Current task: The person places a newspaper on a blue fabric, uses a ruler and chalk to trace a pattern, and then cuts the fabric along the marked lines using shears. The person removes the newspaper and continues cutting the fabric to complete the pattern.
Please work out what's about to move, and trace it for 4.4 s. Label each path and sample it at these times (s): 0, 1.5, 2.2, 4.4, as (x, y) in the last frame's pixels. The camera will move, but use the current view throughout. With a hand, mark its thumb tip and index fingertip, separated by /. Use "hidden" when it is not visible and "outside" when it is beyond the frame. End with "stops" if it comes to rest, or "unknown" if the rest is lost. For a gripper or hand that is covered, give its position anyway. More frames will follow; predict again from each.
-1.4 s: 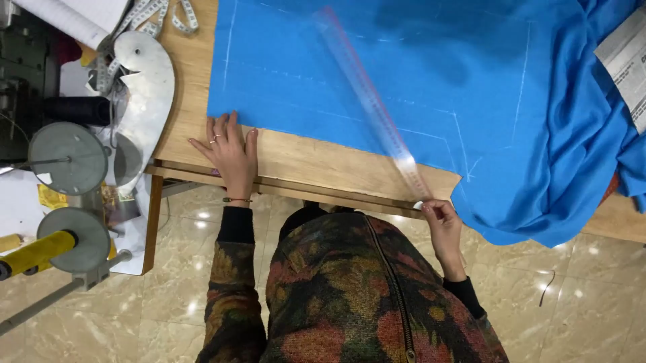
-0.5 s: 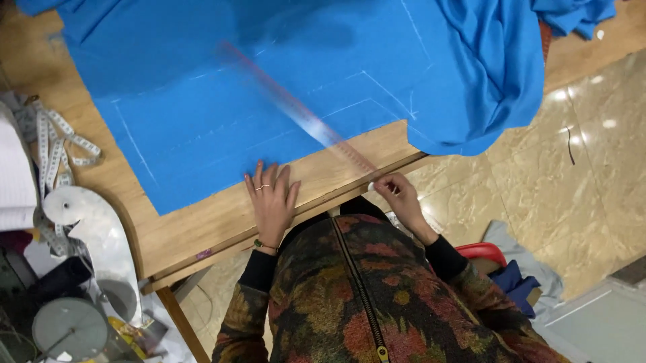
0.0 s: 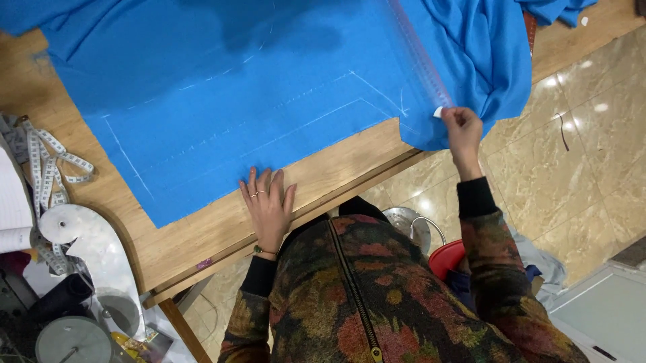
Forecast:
clear ruler with red markings: (426, 73) (312, 116) outside (452, 21)
white tailor's chalk: (438, 112) (360, 173) (469, 44) hidden
left hand: (296, 184)/(281, 171) (292, 182)/(279, 171) (335, 168)/(334, 156) (421, 133)/(419, 114)
right hand: (444, 111)/(444, 113) (362, 172)/(364, 173) (473, 38)/(477, 42) unknown

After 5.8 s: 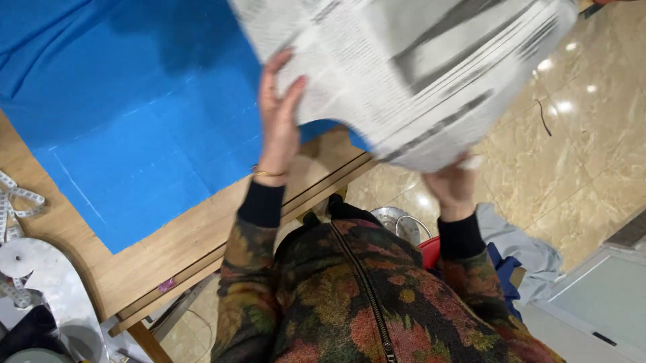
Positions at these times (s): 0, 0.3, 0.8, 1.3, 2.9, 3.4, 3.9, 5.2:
white tailor's chalk: (472, 161) (379, 201) (386, 181) (392, 161) (340, 184) (360, 187) (397, 161) (344, 116)
newspaper pattern: (404, 71) (317, 107) (229, 140) hidden hidden (209, 212) (234, 125) (228, 151)
left hand: (304, 82)/(290, 54) (200, 133)/(182, 114) (81, 193)/(46, 176) unknown
right hand: (464, 150)/(444, 125) (384, 200)/(384, 197) (411, 175)/(414, 180) (399, 159)/(399, 163) (341, 183)/(342, 181) (363, 182)/(363, 184) (402, 164)/(399, 159) (345, 112)/(348, 113)

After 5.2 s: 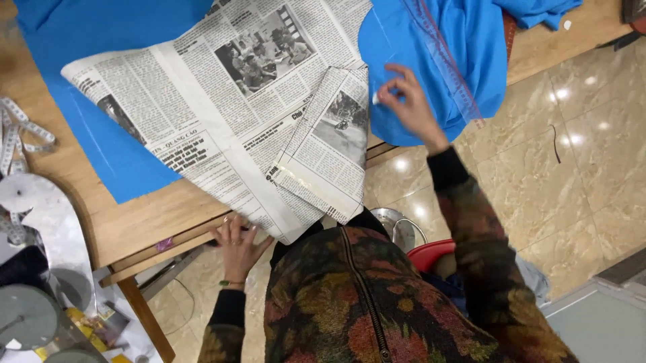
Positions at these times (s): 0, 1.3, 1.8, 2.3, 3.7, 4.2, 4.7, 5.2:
white tailor's chalk: (376, 99) hidden hidden (421, 130) (404, 162) (410, 160) (416, 157) (400, 155)
newspaper pattern: (252, 116) hidden (142, 137) (199, 130) (242, 132) stops

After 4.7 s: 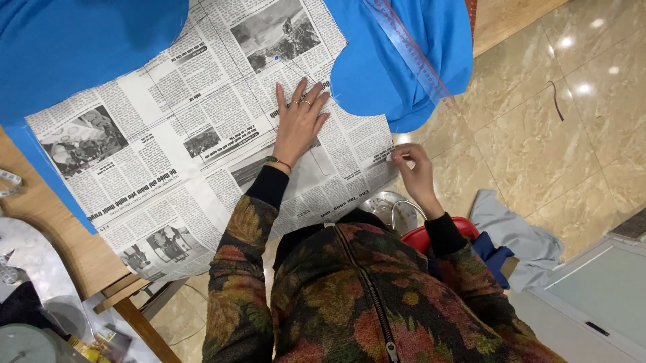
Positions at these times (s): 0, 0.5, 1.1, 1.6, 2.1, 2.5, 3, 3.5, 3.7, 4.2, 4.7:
white tailor's chalk: (393, 155) (377, 153) (380, 149) (379, 151) (379, 150) (374, 120) (344, 94) (344, 93) (336, 90) (333, 91) (341, 79)
left hand: (330, 112)/(329, 94) (323, 101)/(314, 80) (324, 98)/(317, 77) (326, 100)/(324, 78) (325, 100)/(325, 79) (326, 102)/(329, 93) (328, 106)/(330, 99) (330, 104)/(323, 88) (324, 101)/(315, 86) (322, 99)/(313, 86) (317, 93)/(323, 80)
right hand: (393, 154)/(395, 155) (378, 151)/(378, 150) (381, 144)/(383, 144) (380, 146)/(380, 146) (380, 146)/(381, 146) (376, 119)/(376, 115) (345, 94)/(346, 88) (344, 91)/(347, 92) (336, 87)/(340, 86) (334, 88)/(336, 89) (343, 78)/(343, 74)

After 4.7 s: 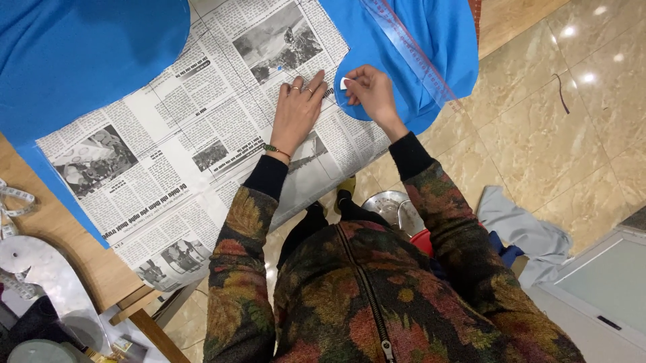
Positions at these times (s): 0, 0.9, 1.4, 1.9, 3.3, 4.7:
white tailor's chalk: (344, 84) (338, 99) (337, 86) (345, 102) (335, 84) (341, 63)
left hand: (321, 99)/(326, 85) (311, 97)/(330, 91) (306, 104)/(331, 97) (319, 105)/(332, 100) (322, 95)/(332, 81) (319, 94)/(324, 88)
right hand: (346, 82)/(346, 78) (336, 89)/(340, 97) (340, 78)/(340, 88) (344, 95)/(344, 98) (336, 79)/(339, 82) (345, 57)/(346, 63)

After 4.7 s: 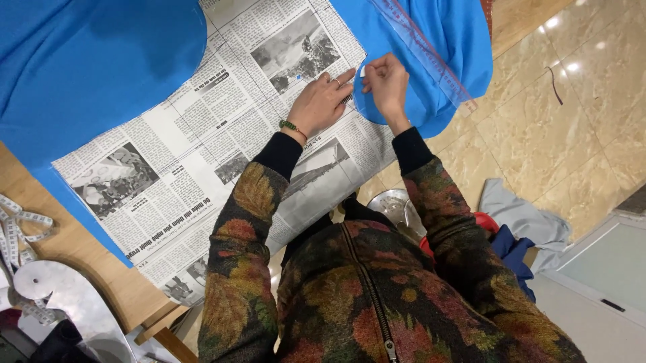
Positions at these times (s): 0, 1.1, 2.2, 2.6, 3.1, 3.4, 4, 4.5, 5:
white tailor's chalk: (363, 72) (421, 131) (408, 148) (405, 151) (403, 148) stops
left hand: (340, 102)/(345, 96) (346, 105)/(351, 85) (327, 140)/(317, 129) (322, 149)/(310, 138) (333, 146)/(323, 128) (335, 137)/(328, 122) (300, 156)/(286, 143) stops
right hand: (368, 65)/(369, 72) (426, 129)/(426, 130) (408, 150)/(409, 144) (405, 151)/(405, 150) (401, 148)/(402, 144) (404, 144)/(405, 143) stops

